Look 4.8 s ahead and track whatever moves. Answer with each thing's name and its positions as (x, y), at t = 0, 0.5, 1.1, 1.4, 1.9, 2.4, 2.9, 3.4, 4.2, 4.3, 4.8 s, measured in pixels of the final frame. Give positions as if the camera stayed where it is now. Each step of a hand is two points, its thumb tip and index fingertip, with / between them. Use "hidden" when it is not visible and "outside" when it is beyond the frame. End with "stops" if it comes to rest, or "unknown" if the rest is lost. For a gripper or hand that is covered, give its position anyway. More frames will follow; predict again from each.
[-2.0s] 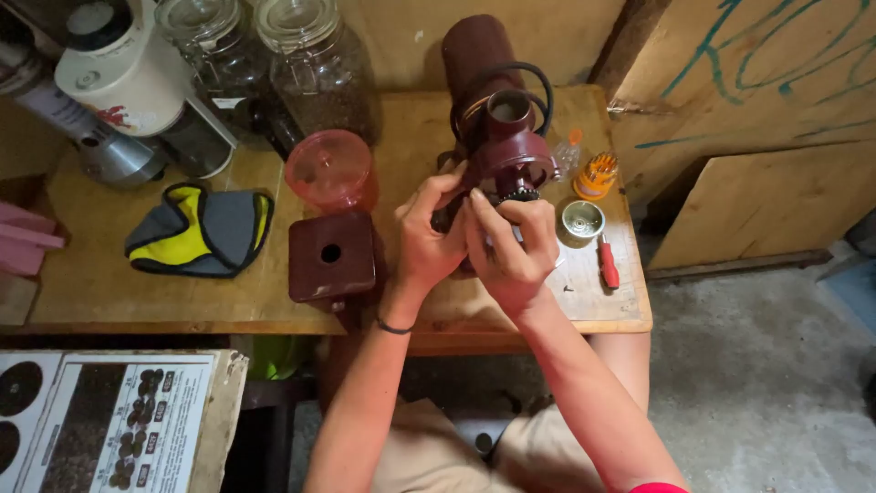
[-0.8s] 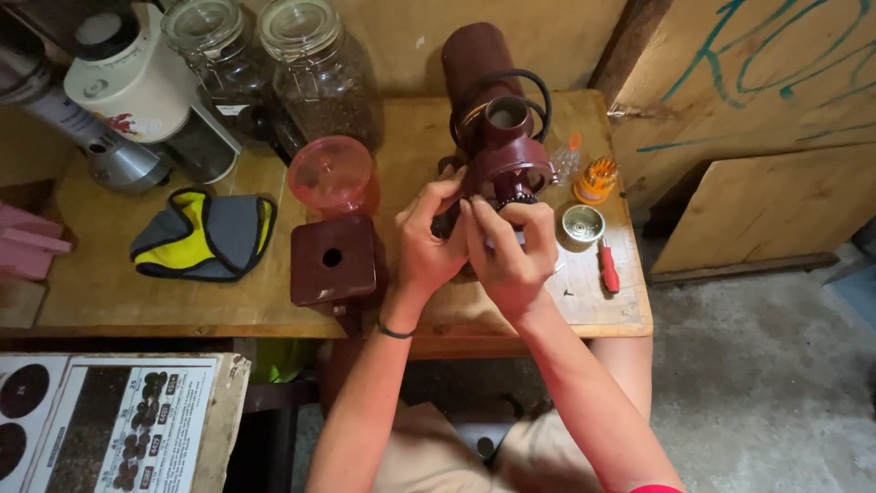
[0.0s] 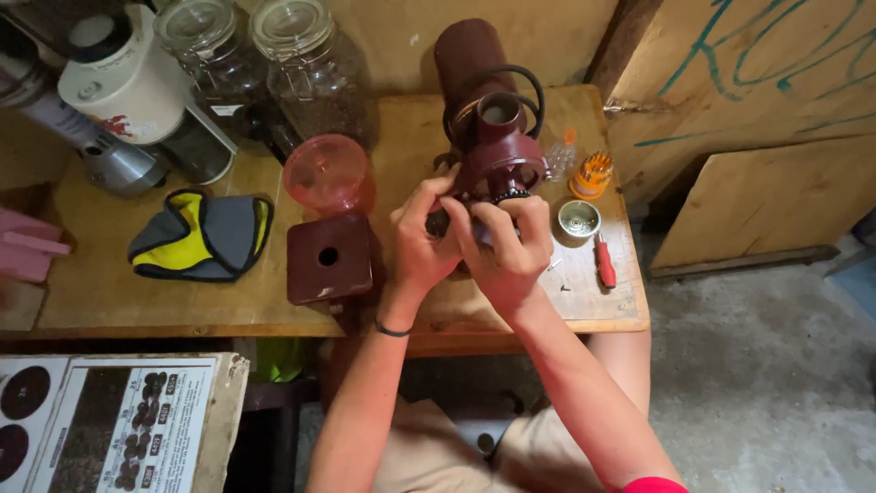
red-handled screwdriver: (605, 262) (605, 262) (605, 262) (605, 262) (605, 262) (605, 262) (616, 265) (617, 243) (590, 250) (593, 254) (632, 254)
left hand: (455, 193)/(467, 185) (467, 196)/(468, 183) (460, 195)/(465, 180) (466, 195)/(467, 184) (463, 201)/(466, 185) (484, 200)/(472, 184) (469, 223)/(456, 214) (502, 243)/(499, 268) (504, 255)/(500, 261) (512, 256)/(503, 264) (500, 248)/(501, 243)
right hand: (461, 194)/(476, 210) (478, 199)/(469, 201) (470, 198)/(472, 202) (477, 197)/(472, 201) (468, 203)/(479, 226) (644, 254)/(632, 249) (613, 261)/(626, 269) (619, 252)/(620, 248) (581, 252)/(594, 245) (582, 250)/(594, 246) (632, 256)/(639, 256)

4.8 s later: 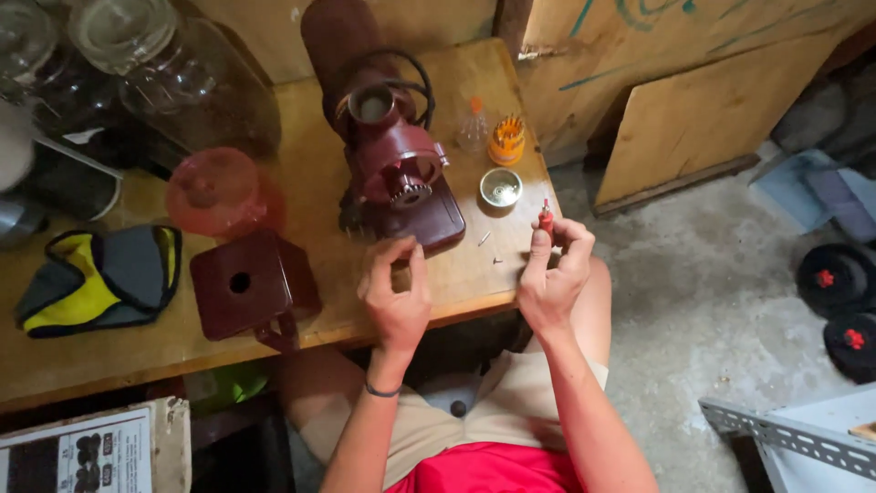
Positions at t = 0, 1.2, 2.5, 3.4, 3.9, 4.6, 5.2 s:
red-handled screwdriver: (546, 225) (488, 227) (466, 215) stops
left hand: (413, 246)/(412, 242) (391, 219)/(299, 175) (441, 209)/(370, 182) (413, 188)/(359, 182) (418, 197)/(357, 183) (426, 221)/(346, 164) (413, 172)/(408, 112)
right hand: (545, 229)/(552, 227) (474, 231)/(489, 210) (451, 204)/(466, 198) (450, 201)/(462, 198) (451, 197)/(465, 201) stops

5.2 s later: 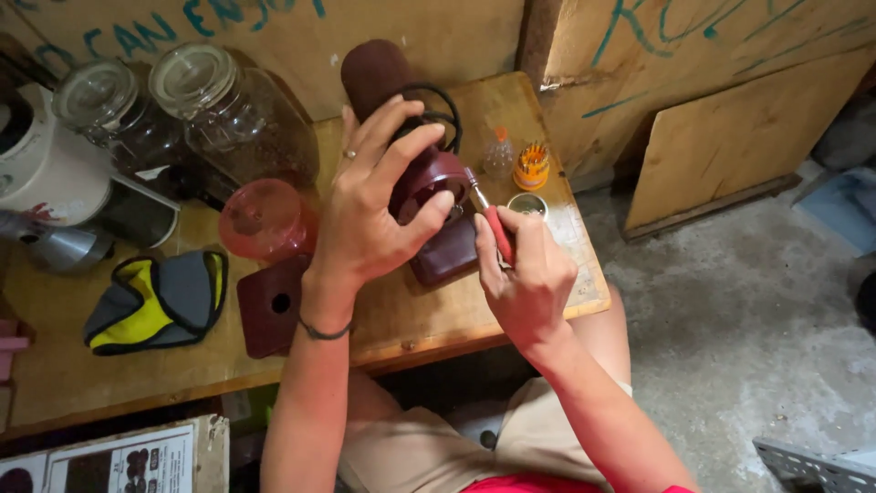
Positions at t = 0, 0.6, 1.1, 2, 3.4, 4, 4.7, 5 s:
red-handled screwdriver: (497, 229) (499, 226) (496, 226) (501, 230) (421, 262) stops
left hand: (445, 191)/(440, 137) (467, 249)/(461, 158) (452, 221)/(456, 160) (448, 228)/(456, 163) (387, 238)/(380, 212) (393, 238)/(380, 211) (361, 231)/(380, 211) (352, 224)/(378, 213)
right hand: (484, 219)/(498, 214) (487, 217)/(499, 217) (483, 215)/(495, 215) (483, 209)/(487, 215) (403, 263)/(418, 246) (403, 257)/(418, 246) (401, 257)/(413, 257) (397, 259)/(426, 243)

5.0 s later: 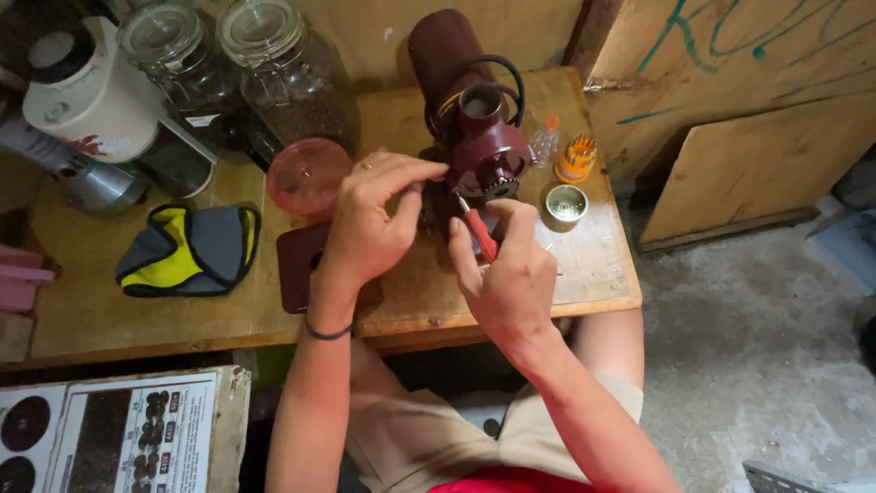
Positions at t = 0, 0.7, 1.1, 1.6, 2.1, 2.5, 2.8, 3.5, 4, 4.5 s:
red-handled screwdriver: (479, 230) (477, 234) (475, 229) (482, 226) (480, 233) (477, 217) (470, 212) (469, 207) (467, 202) hidden
left hand: (416, 181)/(446, 173) (484, 116)/(512, 86) (483, 119)/(511, 77) (483, 114)/(507, 81) (483, 116)/(509, 83) (483, 114)/(509, 80) (483, 112)/(510, 80) (484, 112)/(511, 83) (481, 114)/(510, 82) (483, 115)/(508, 72)
right hand: (458, 221)/(489, 208) (465, 221)/(478, 217) (466, 223)/(477, 213) (470, 213)/(476, 228) (468, 222)/(482, 215) (479, 210)/(483, 228) (462, 217)/(474, 214) (466, 209)/(474, 246) (462, 206)/(482, 241) (507, 249)/(497, 245)

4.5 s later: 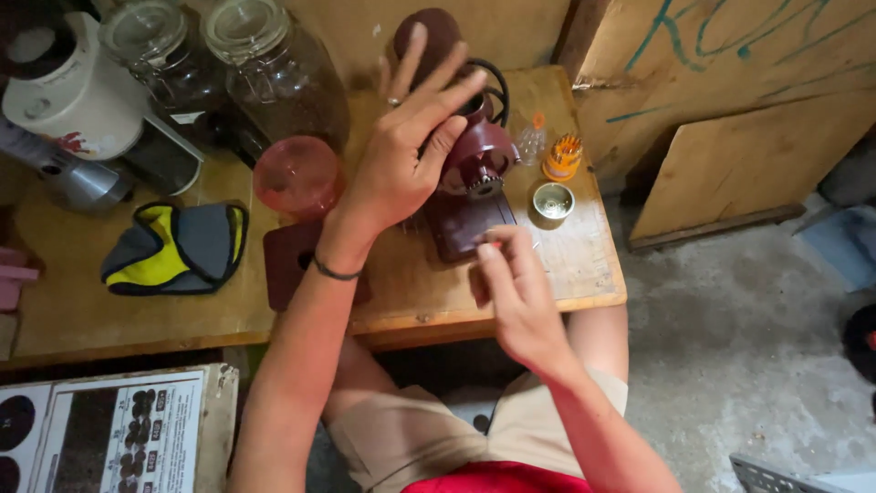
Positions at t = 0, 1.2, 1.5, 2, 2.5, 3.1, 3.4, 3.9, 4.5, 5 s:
left hand: (460, 117)/(484, 75) (463, 209)/(461, 214) (464, 206)/(462, 211) (459, 216)/(457, 221) stops
right hand: (487, 249)/(478, 245) (465, 181)/(507, 169) (471, 184)/(505, 165) (466, 190)/(502, 169) (460, 186)/(503, 175) (460, 187)/(500, 180) (463, 184)/(501, 167) (463, 181)/(503, 185) (472, 189)/(503, 170) (470, 188)/(510, 172)

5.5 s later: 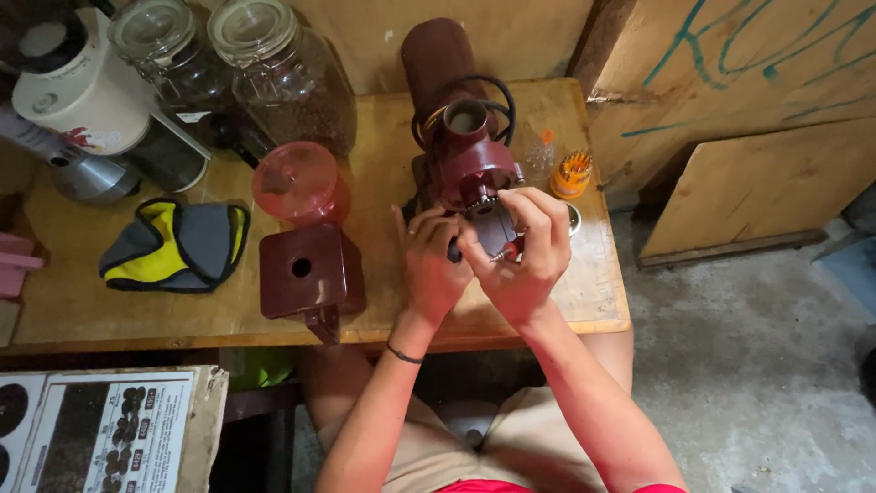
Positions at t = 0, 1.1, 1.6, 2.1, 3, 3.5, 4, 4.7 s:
red-handled screwdriver: (511, 251) (502, 252) (507, 245) (511, 242) (508, 240) (594, 263) (576, 262) (564, 263)
right hand: (469, 209)/(506, 192) (458, 210)/(504, 200) (456, 203)/(506, 209) (461, 197)/(505, 211) (467, 205)/(505, 203) (584, 267)/(585, 251) (558, 266)/(571, 252) (586, 233)/(603, 203)

